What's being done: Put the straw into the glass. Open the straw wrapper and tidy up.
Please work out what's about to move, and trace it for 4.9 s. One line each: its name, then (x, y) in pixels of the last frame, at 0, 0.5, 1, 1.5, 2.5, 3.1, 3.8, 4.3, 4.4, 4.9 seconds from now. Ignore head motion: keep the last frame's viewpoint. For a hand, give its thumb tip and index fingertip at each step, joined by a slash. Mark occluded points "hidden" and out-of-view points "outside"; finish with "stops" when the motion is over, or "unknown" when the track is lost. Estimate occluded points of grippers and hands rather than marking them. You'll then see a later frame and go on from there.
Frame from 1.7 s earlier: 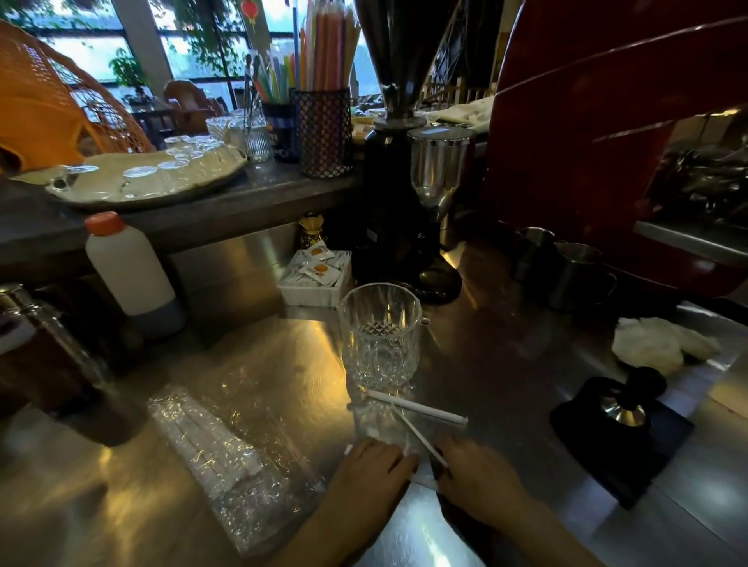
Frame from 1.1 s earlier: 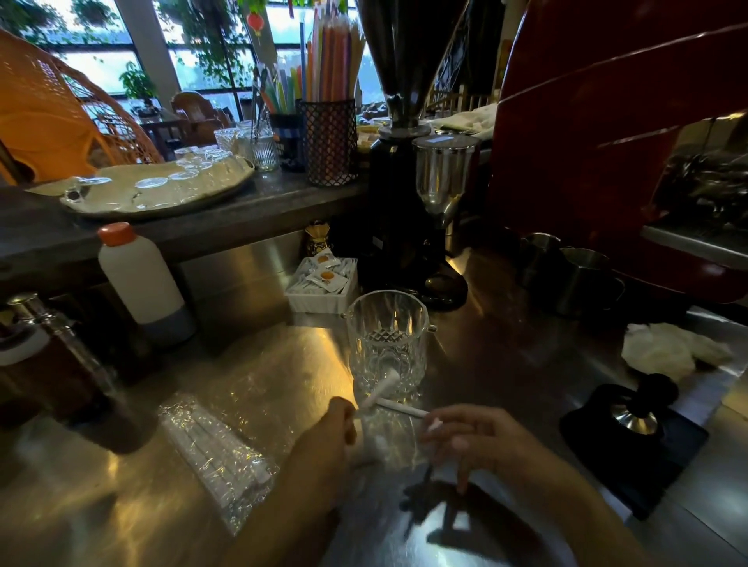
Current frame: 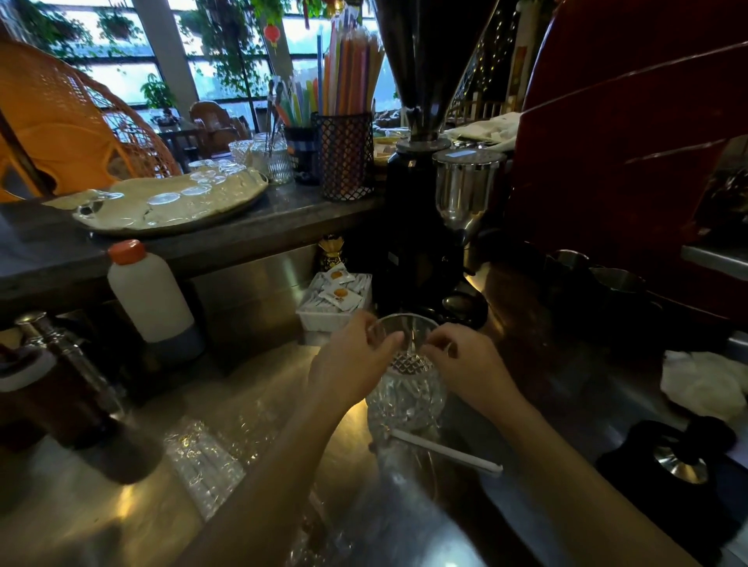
white paper-wrapped straw: (445, 451) (419, 443) (416, 460) (421, 405) (392, 364) stops
clear plastic bag: (228, 468) (228, 468) (228, 468) (228, 468) (228, 468) (222, 507) (235, 501) (232, 524) (238, 535) (280, 514)
bundle of white wrapped straws: (205, 474) (205, 474) (205, 474) (205, 474) (205, 474) (184, 502) (202, 494) (171, 532) (166, 547) (212, 520)
left hand: (401, 330)/(381, 318) (377, 448)/(343, 415) (375, 479)/(350, 449) (376, 485)/(351, 455) (361, 483)/(349, 450) (263, 518)/(252, 490) (294, 501)/(294, 496) (224, 505)/(221, 524) (206, 526)/(203, 536) (306, 507)/(306, 502)
right hand: (422, 344)/(422, 346) (426, 433)/(422, 428) (419, 460)/(420, 445) (402, 396)/(397, 381) (393, 332)/(390, 330) (272, 503)/(256, 482) (298, 508)/(281, 479) (309, 506)/(294, 477) (313, 504)/(297, 477) (362, 466)/(354, 465)

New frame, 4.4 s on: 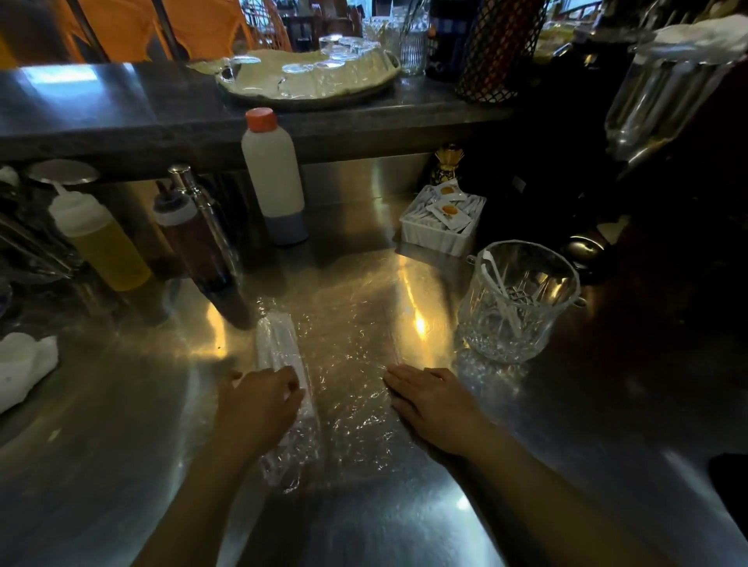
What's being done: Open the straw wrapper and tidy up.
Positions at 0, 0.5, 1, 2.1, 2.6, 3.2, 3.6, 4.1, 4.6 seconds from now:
clear plastic bag: (339, 392) (381, 387) (387, 373) (377, 374) (369, 391) (353, 402) (362, 405) (365, 417) (363, 391)
bundle of white wrapped straws: (284, 380) (329, 369) (335, 363) (309, 380) (290, 383) (259, 396) (252, 398) (261, 419) (280, 443)
left hand: (303, 379)/(299, 386) (389, 393)/(387, 390) (396, 385)/(401, 378) (392, 397)/(400, 377) (348, 381)/(351, 358) (292, 388)/(290, 372) (350, 345)/(344, 326) (340, 333)/(329, 336) (318, 323)/(310, 333)
right hand: (392, 393)/(380, 367) (444, 377)/(434, 374) (400, 385)/(397, 356) (433, 373)/(434, 364) (398, 387)/(396, 357) (397, 391)/(395, 361) (381, 487)/(370, 409) (381, 516)/(374, 439) (423, 427)/(420, 422)

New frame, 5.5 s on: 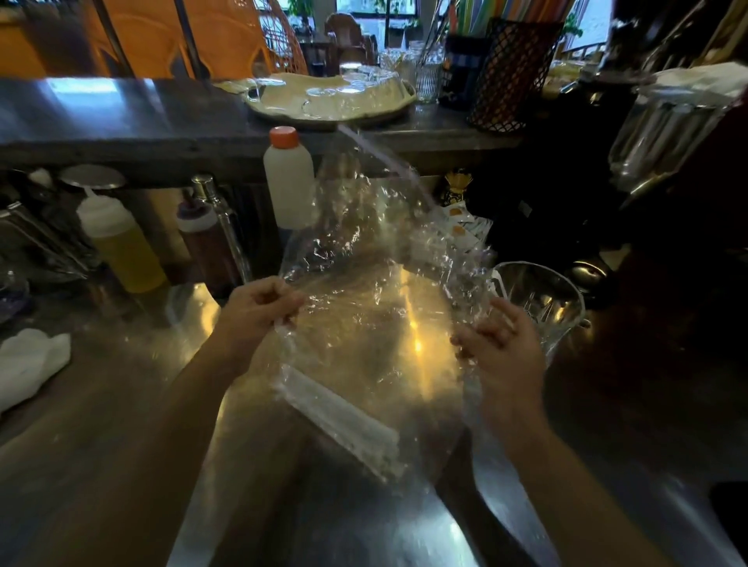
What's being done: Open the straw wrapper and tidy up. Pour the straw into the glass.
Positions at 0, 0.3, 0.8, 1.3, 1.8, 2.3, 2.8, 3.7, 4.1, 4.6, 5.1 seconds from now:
clear plastic bag: (380, 304) (388, 295) (394, 285) (353, 299) (316, 257) (366, 289) (397, 315) (455, 319) (454, 307) (452, 315) (472, 322)
bundle of white wrapped straws: (339, 419) (348, 418) (363, 381) (360, 410) (383, 385) (457, 364) (508, 372) (542, 368) (496, 378) (462, 385) (467, 386)
left hand: (303, 297)/(299, 307) (303, 305)/(293, 315) (303, 271)/(290, 248) (475, 302)/(496, 285) (424, 198)/(413, 201) (350, 184)/(344, 199) (373, 220)/(369, 226) (395, 259)/(395, 263) (376, 261)/(383, 264) (383, 250)/(387, 251) (459, 253)/(454, 256)
right hand: (459, 331)/(482, 298) (463, 328)/(467, 323) (472, 285)/(469, 284) (454, 311)/(446, 310) (444, 324)/(438, 325) (510, 297)/(512, 293) (542, 304)/(552, 297) (638, 274)/(637, 282) (617, 245)/(612, 252) (615, 269)/(613, 280) (626, 294)/(620, 302)

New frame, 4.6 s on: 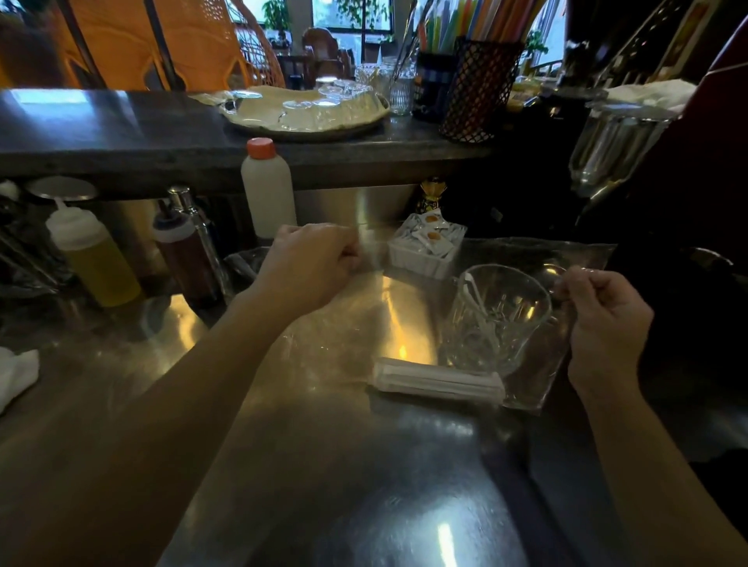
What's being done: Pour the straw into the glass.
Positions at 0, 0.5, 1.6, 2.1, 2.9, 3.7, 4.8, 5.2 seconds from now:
clear plastic bag: (427, 316) (446, 322) (550, 245) (692, 177) (656, 193) (646, 192) (594, 144) (578, 120)
bundle of white wrapped straws: (438, 382) (440, 385) (492, 333) (656, 297) (672, 291) (564, 295) (509, 304) (493, 304)
left hand: (360, 256)/(363, 256) (431, 257)/(427, 260) (569, 125)/(564, 134) (691, 22)/(681, 34) (611, 65)/(606, 76) (564, 100)/(560, 111) (467, 87)/(474, 81) (460, 106)/(465, 97)
right hand: (573, 268)/(571, 278) (585, 291)/(579, 298) (598, 367)/(590, 363) outside outside (730, 304)/(724, 290) (740, 166)/(726, 176) (703, 164)/(701, 166)

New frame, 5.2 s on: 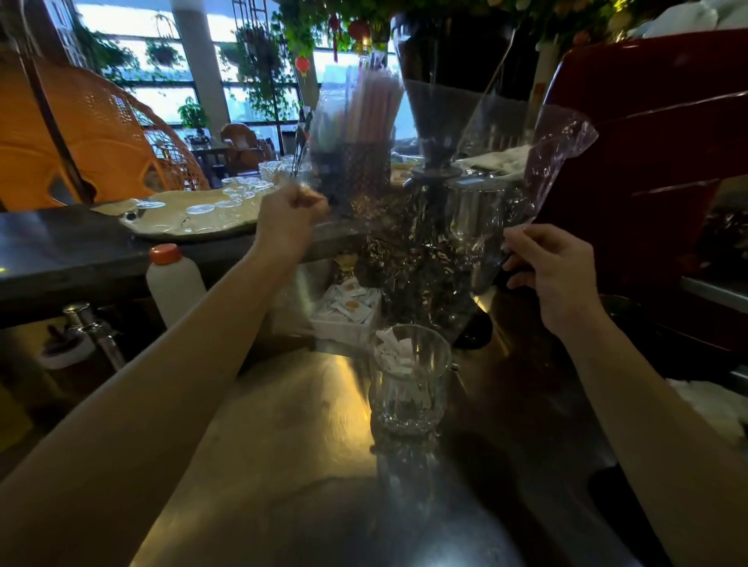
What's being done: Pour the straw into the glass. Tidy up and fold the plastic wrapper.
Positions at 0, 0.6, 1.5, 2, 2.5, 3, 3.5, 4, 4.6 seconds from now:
clear plastic bag: (415, 210) (417, 199) (356, 305) (314, 392) (280, 472) (291, 478) (288, 477) (293, 466) (291, 475)
left hand: (328, 207)/(326, 202) (317, 176)/(319, 176) (248, 266)/(254, 271) (217, 388)/(222, 390) (188, 463)/(195, 470) (188, 472)/(194, 473) stops
right hand: (506, 232)/(504, 235) (529, 181)/(532, 192) (469, 272)/(474, 283) (410, 350)/(411, 361) (380, 354)/(384, 315) (367, 367)/(366, 336) (409, 320)/(412, 303) (402, 313)/(400, 316) (378, 333)/(378, 336)

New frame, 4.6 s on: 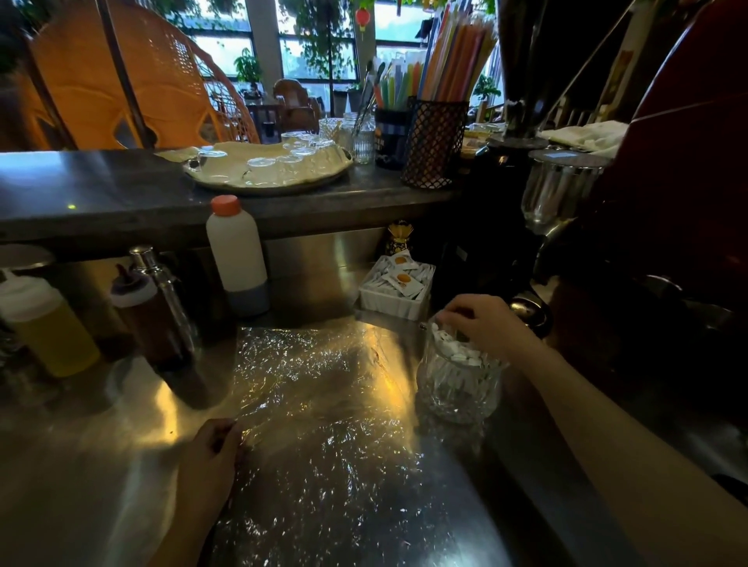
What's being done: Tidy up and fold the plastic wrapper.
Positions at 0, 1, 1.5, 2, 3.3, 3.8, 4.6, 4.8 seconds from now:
clear plastic bag: (333, 442) (315, 469) (318, 470) (319, 448) (319, 501) (270, 506) (326, 417) (319, 421)
left hand: (240, 425)/(245, 425) (248, 461)/(239, 453) (237, 487)/(233, 473) (210, 463)/(218, 464) (224, 458)/(231, 457) (178, 431)/(187, 429) (278, 431)/(284, 407) (284, 439)/(277, 431)
right hand: (440, 313)/(438, 317) (386, 442)/(402, 438) (393, 424)/(389, 431) (409, 428)/(397, 425) (401, 431)/(397, 427) (393, 421)/(391, 415) (377, 404)/(375, 397) (377, 415)/(375, 409)

